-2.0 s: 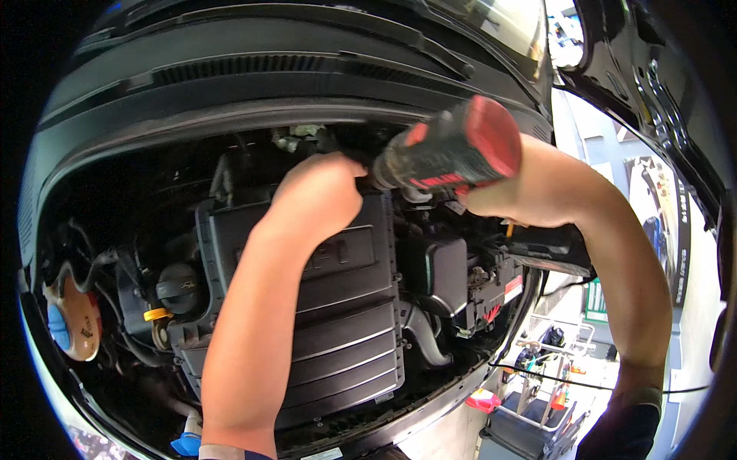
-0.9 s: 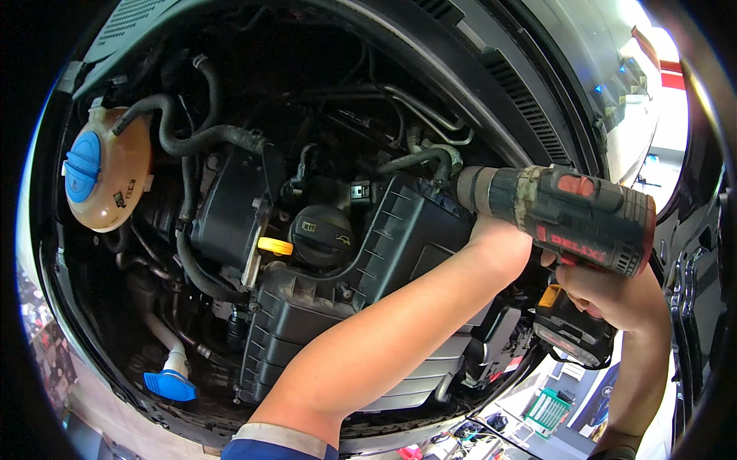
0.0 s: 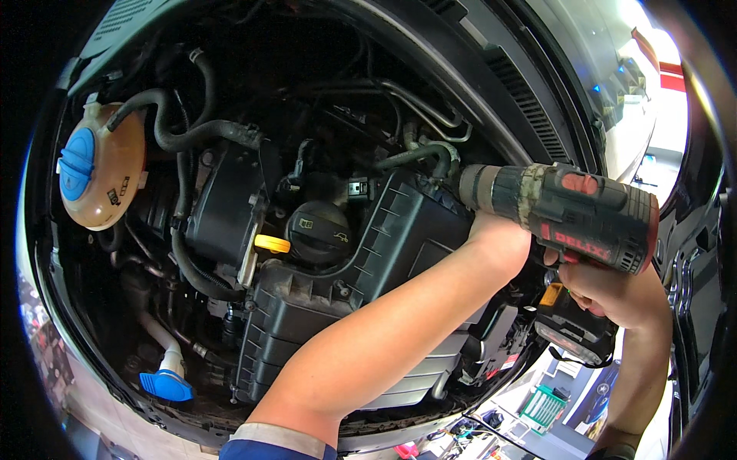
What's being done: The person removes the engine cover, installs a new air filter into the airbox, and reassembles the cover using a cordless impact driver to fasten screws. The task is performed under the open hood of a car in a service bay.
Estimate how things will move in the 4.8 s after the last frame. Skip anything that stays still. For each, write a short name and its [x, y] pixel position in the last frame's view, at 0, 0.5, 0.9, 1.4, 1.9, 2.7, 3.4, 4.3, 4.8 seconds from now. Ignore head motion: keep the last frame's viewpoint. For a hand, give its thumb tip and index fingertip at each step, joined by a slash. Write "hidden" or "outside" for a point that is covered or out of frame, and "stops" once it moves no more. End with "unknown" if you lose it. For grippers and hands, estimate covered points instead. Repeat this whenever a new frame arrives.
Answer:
black and red cordless drill driver: [568, 214] [568, 213] [567, 218] [565, 212] [560, 194] [547, 197] [550, 201] [545, 196] [534, 432]
left hand: [524, 229]/[531, 217] [528, 230]/[532, 215] [527, 222]/[532, 209] [531, 222]/[533, 214] [520, 230]/[527, 214] [520, 238]/[528, 215] [521, 231]/[529, 209] [513, 238]/[521, 222] [514, 247]/[480, 237]
right hand: [570, 274]/[560, 258] [569, 275]/[559, 259] [571, 279]/[557, 259] [569, 277]/[559, 261] [573, 262]/[568, 246] [564, 258]/[559, 234] [559, 261]/[552, 230] [566, 262]/[558, 231] [504, 441]/[525, 423]

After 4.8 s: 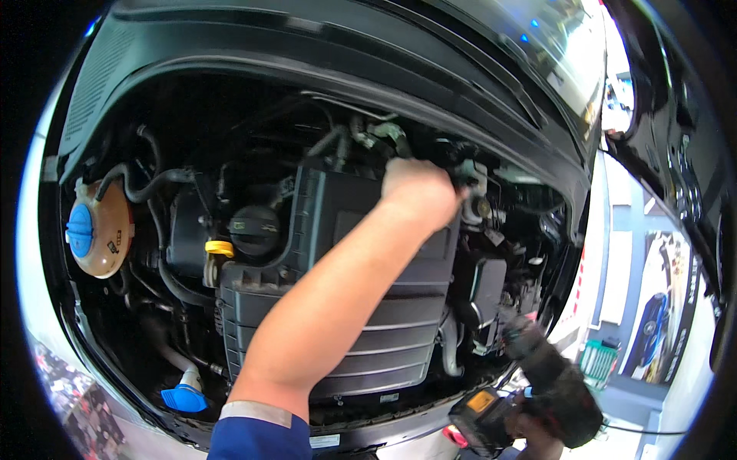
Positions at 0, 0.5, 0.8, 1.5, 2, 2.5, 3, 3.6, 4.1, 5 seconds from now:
black and red cordless drill driver: [549, 391] [497, 433] [491, 406] [495, 401] [496, 404] [496, 401] [506, 375] [502, 373] [499, 371] [492, 373]
left hand: [467, 195]/[430, 198] [450, 179]/[408, 172] [453, 174]/[412, 162] [451, 180]/[416, 166] [452, 181]/[417, 165] [453, 180]/[419, 165] [456, 187]/[424, 174] [455, 183]/[422, 171] [455, 183]/[423, 171] [452, 181]/[417, 169]
right hand: [515, 407]/[536, 382] [477, 450]/[493, 429] [472, 425]/[479, 407] [472, 420]/[477, 405] [473, 423]/[478, 410] [474, 420]/[480, 405] [501, 404]/[506, 383] [499, 402]/[502, 382] stops

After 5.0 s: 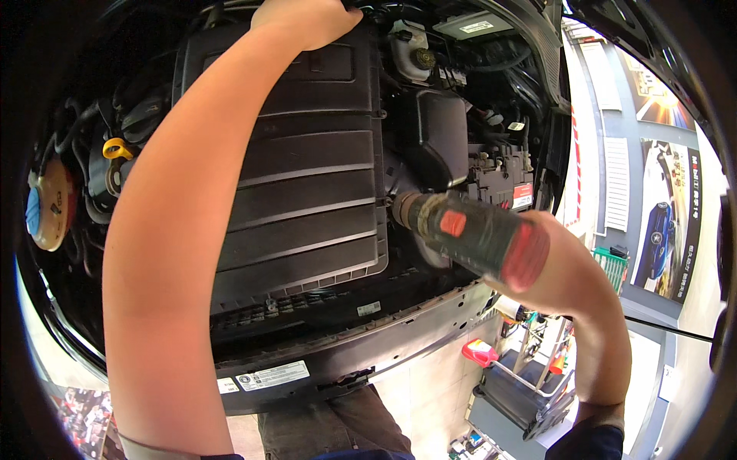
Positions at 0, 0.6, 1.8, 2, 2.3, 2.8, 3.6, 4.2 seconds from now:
black and red cordless drill driver: [474, 236] [511, 372] [433, 405] [429, 401] [414, 387] [397, 388] [388, 384] [384, 379]
left hand: [353, 13]/[314, 19] [342, 4]/[324, 0] [315, 296]/[318, 286] [272, 332]/[272, 318] [265, 304]/[276, 294] [281, 296]/[287, 291] stops
right hand: [495, 277]/[493, 242] [494, 396]/[511, 366] [422, 426]/[428, 410] [415, 424]/[419, 406] [401, 416]/[407, 396] [384, 417]/[380, 392] [383, 421]/[384, 390] [383, 424]/[384, 385]

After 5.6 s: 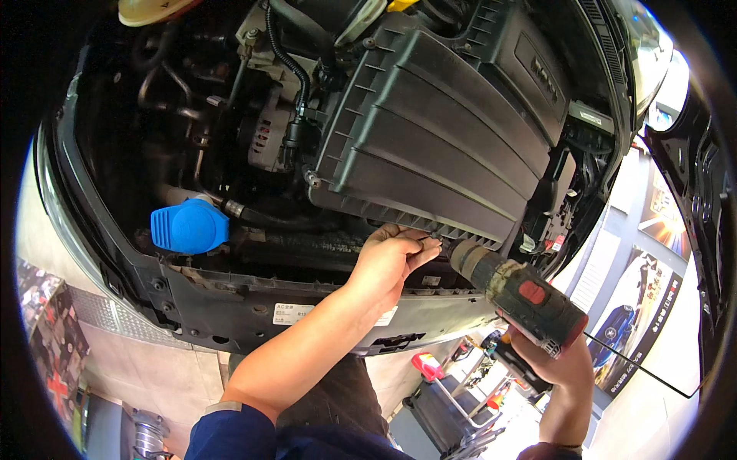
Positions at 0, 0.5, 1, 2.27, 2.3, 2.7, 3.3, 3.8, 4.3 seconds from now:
black and red cordless drill driver: [525, 304] [518, 312] [564, 334] [545, 282] [547, 282] [545, 274] [557, 267] [555, 256] [531, 263]
left hand: [420, 243]/[428, 236] [426, 241]/[432, 234] [361, 253]/[335, 214] [340, 193]/[334, 170] [340, 194]/[334, 170] [339, 191]/[331, 169] [330, 196]/[314, 168] stops
right hand: [506, 348]/[514, 320] [501, 352]/[513, 324] [531, 366]/[546, 335] [534, 336]/[554, 275] [537, 332]/[564, 271] [536, 344]/[562, 275] [519, 331]/[541, 267] [543, 301]/[546, 263] [511, 315]/[535, 261]

